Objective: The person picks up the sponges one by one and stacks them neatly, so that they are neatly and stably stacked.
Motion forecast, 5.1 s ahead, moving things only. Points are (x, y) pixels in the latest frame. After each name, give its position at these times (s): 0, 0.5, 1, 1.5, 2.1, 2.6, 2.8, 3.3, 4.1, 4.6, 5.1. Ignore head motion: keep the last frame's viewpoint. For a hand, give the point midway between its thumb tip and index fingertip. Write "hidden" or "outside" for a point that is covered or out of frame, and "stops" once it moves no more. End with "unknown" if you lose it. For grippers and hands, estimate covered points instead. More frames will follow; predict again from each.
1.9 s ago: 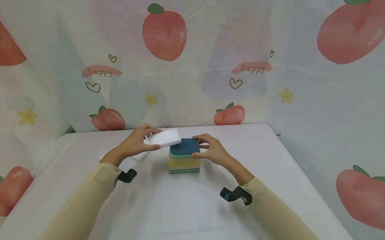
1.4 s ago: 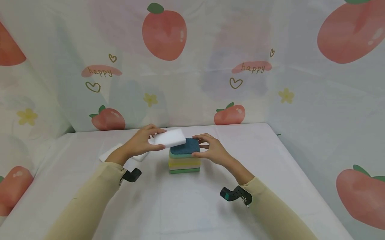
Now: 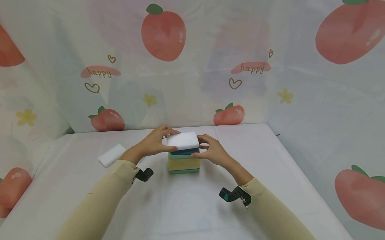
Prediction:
left hand: (186, 141) (187, 143) (188, 144) (188, 144) (187, 143) (180, 144) (173, 143) (149, 145) (147, 152) stops

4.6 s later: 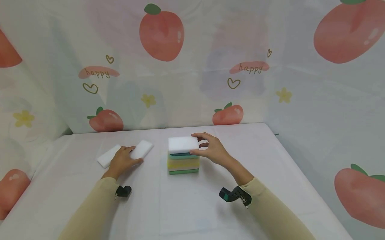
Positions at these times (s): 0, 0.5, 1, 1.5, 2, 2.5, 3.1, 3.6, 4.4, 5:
white rectangular sponge: (141, 150) (141, 150) (141, 150) (142, 149) (142, 145) (146, 137) (152, 133) (162, 131) (177, 135) (181, 137)
left hand: (146, 153) (146, 153) (146, 153) (146, 151) (146, 147) (150, 140) (155, 135) (165, 133) (177, 135) (182, 137)

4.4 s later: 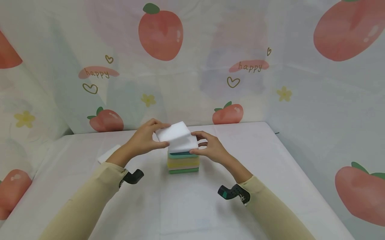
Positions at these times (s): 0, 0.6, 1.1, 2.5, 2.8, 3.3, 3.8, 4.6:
white rectangular sponge: (173, 133) (178, 135) (181, 137) stops
left hand: (177, 134) (181, 136) (185, 138) (186, 140) (186, 140) (184, 139) (174, 139) (124, 146)

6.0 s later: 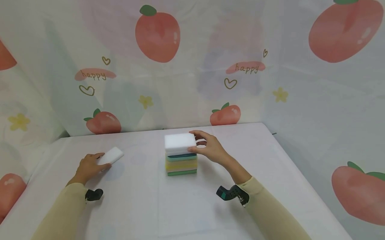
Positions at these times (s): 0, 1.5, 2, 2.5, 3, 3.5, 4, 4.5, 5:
white rectangular sponge: (111, 157) (120, 143) (133, 136) (138, 134) (146, 132) (156, 131) (167, 133) (174, 133) (178, 135)
left hand: (114, 160) (127, 145) (139, 139) (143, 135) (151, 133) (161, 133) (172, 134) (179, 135) (183, 136)

